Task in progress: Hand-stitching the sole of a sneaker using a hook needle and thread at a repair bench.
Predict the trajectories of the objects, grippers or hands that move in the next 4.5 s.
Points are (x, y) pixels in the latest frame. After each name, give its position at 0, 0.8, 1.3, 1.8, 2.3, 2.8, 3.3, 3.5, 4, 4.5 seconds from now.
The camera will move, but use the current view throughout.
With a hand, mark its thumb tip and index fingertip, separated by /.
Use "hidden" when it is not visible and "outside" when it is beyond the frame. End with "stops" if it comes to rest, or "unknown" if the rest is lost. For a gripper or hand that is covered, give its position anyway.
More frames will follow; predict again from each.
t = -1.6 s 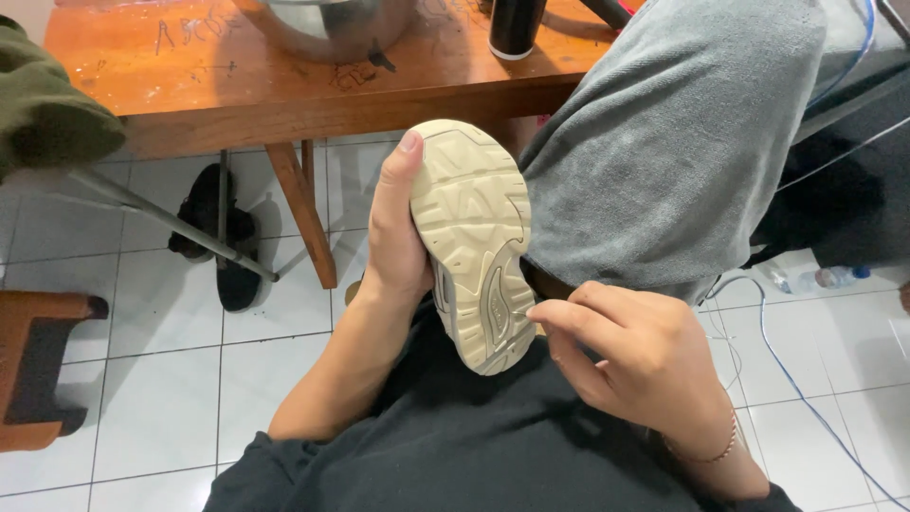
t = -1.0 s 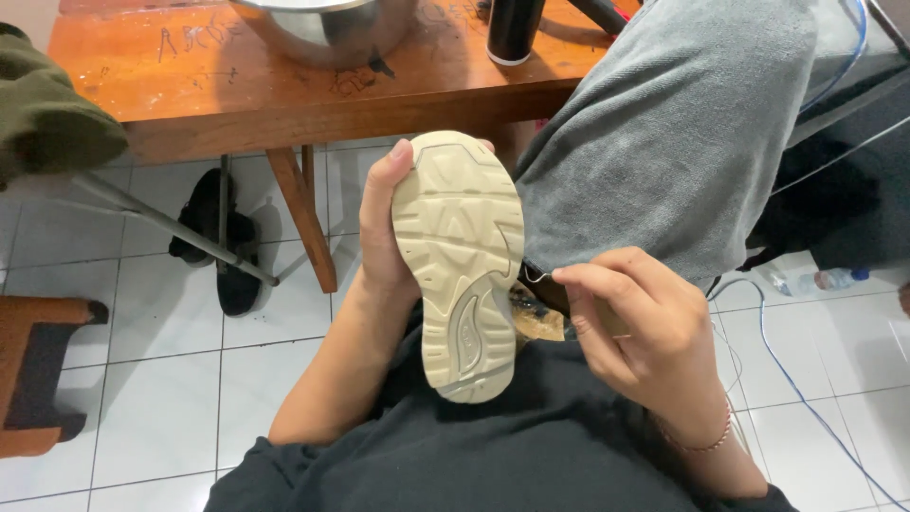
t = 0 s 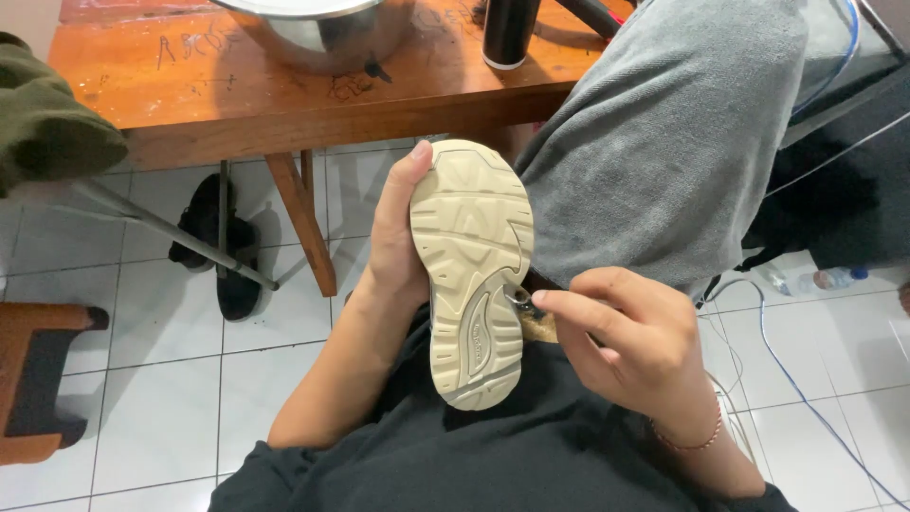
right hand: (562, 296)/(543, 296) (557, 294)/(527, 294) (556, 296)/(532, 296) (547, 303)/(523, 297) (553, 294)/(530, 294) (562, 299)/(540, 301) (550, 293)/(529, 295) (551, 291)/(538, 287) (551, 293)/(534, 298) (535, 306)/(521, 303)

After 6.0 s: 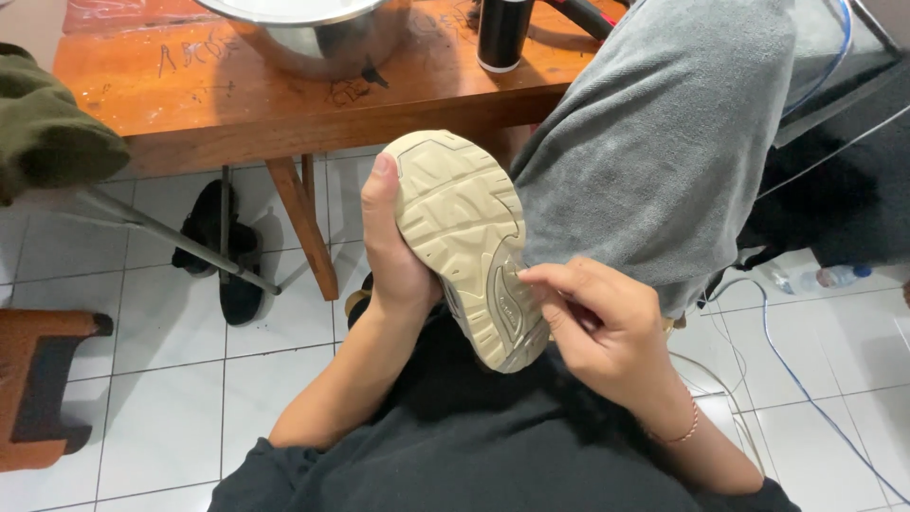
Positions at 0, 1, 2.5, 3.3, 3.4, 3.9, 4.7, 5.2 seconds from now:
sneaker with cream sole: (468, 249) (473, 263) (503, 271) (502, 270) (488, 268) (477, 269) (489, 271) (494, 275)
thin metal hook needle: (518, 274) (525, 284) (700, 196) (699, 221) (684, 232) (603, 280) stops
left hand: (380, 158)/(461, 155) (408, 144)/(479, 163) (467, 161)/(519, 195) (472, 160)/(527, 189) (450, 157)/(508, 176) (434, 159)/(494, 176) (450, 168)/(515, 189) (457, 173)/(530, 185)
right hand: (543, 296)/(523, 284) (547, 296)/(532, 288) (723, 203)/(706, 196) (717, 216)/(705, 221) (708, 224)/(689, 233) (623, 269)/(602, 281) (593, 273)/(571, 280) (593, 274)/(568, 283)

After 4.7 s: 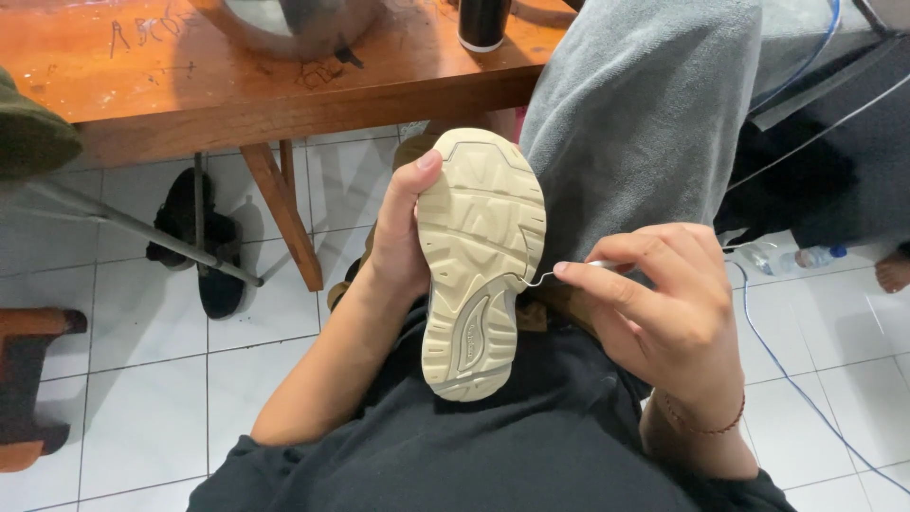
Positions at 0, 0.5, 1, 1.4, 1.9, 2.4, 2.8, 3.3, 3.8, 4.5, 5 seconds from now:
thin metal hook needle: (594, 265) (593, 268) (593, 268) (605, 267) (680, 169) (600, 254) (590, 270) (599, 273) (613, 268) (613, 283) (563, 292)
left hand: (432, 153)/(502, 175) (440, 159)/(517, 171) (443, 164)/(520, 169) (440, 162)/(521, 164) (437, 161)/(513, 166) (436, 159)/(515, 169) (436, 159)/(517, 165) (441, 163)/(517, 169) (443, 166)/(515, 180) (455, 171)/(528, 189) (452, 175)/(527, 178)
right hand: (584, 263)/(562, 271) (584, 265)/(559, 274) (578, 268)/(560, 276) (585, 269)/(575, 274) (708, 179)/(684, 171) (637, 242)/(606, 250) (580, 270)/(556, 278) (575, 275)/(563, 281) (593, 269)/(576, 275) (577, 286)/(573, 291) (590, 300)/(572, 291)

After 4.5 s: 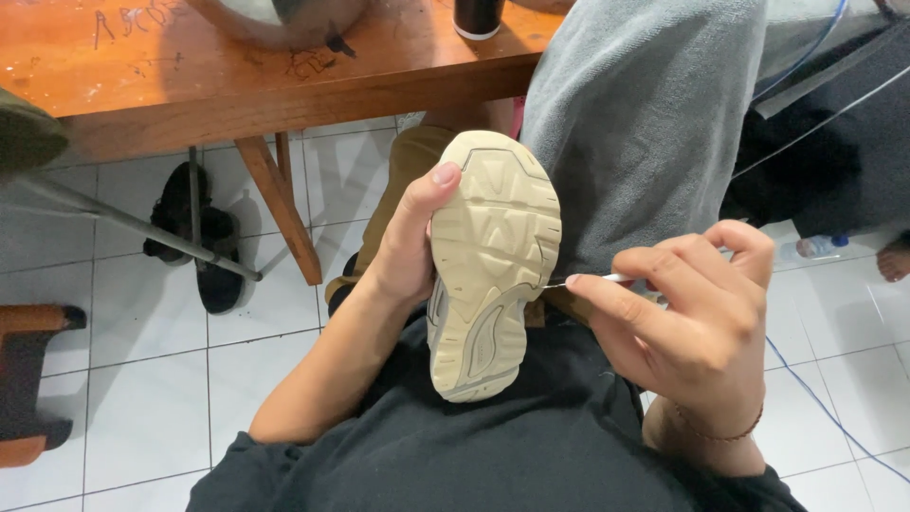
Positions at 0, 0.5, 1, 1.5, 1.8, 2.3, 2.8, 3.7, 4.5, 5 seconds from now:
thin metal hook needle: (614, 277) (563, 286) (572, 284) (562, 288) (557, 293) (568, 293) (552, 296) (605, 295) (565, 314) (584, 296)
left hand: (450, 163)/(526, 181) (447, 167)/(525, 170) (444, 168)/(522, 162) (448, 170)/(523, 161) (444, 174)/(520, 163) (448, 176)/(522, 163) (432, 180)/(520, 163) (432, 195)/(523, 168) (425, 197)/(519, 168) (425, 189)/(515, 166)
right hand: (578, 281)/(573, 286) (590, 294)/(572, 285) (580, 287)/(578, 284) (574, 279)/(569, 285) (590, 295)/(569, 294) (589, 296)/(575, 291) (584, 297)/(562, 294) (597, 289)/(570, 304) (587, 300)/(569, 308) (608, 281)/(595, 287)

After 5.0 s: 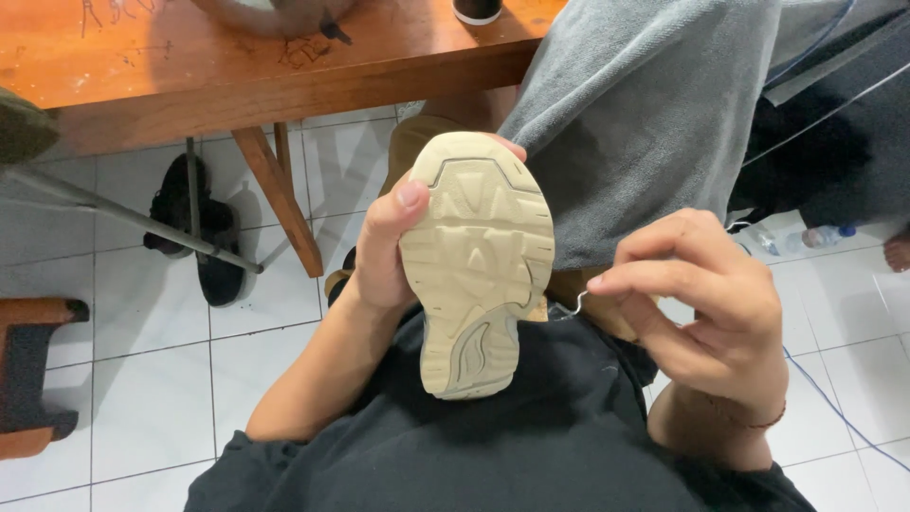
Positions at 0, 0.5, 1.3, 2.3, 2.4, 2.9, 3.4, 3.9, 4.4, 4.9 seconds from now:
thin metal hook needle: (587, 293) (702, 161) (668, 199) (606, 289) stops
right hand: (612, 278)/(599, 285) (737, 181)/(707, 168) (625, 215)/(659, 157) (601, 293)/(576, 301) (602, 291)/(574, 302) (604, 279)/(573, 294) stops

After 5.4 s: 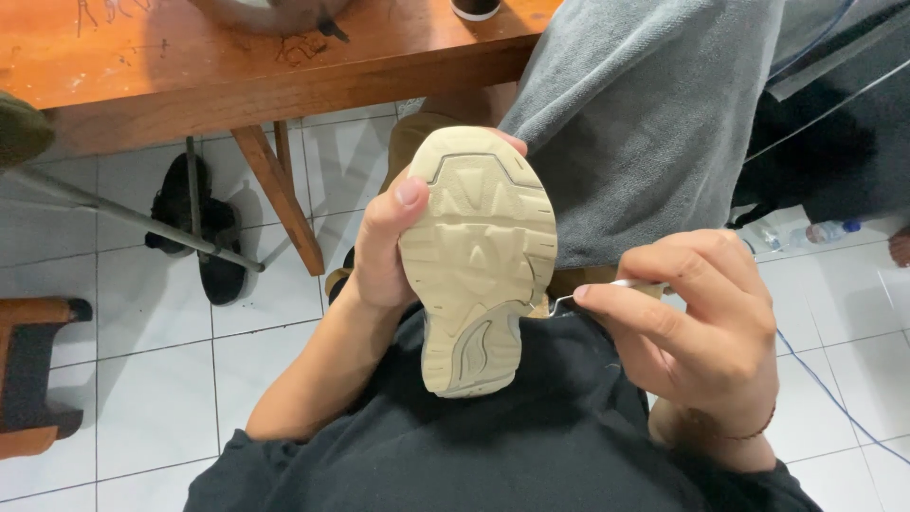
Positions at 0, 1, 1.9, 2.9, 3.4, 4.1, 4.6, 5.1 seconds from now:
thin metal hook needle: (619, 284) (729, 151) (616, 271) (617, 280) (631, 280) stops
left hand: (419, 181)/(519, 154) (420, 174)/(512, 154) (429, 156)/(505, 152) (436, 163)/(505, 151) (430, 161)/(507, 149) (433, 163)/(508, 144) (431, 164)/(507, 144) (448, 170)/(507, 154)
right hand: (601, 278)/(584, 294) (744, 162)/(726, 161) (595, 270)/(571, 274) (594, 278)/(576, 281) (607, 274)/(587, 281) (594, 271)/(582, 277) (594, 275)/(586, 280) (587, 278)/(585, 279)

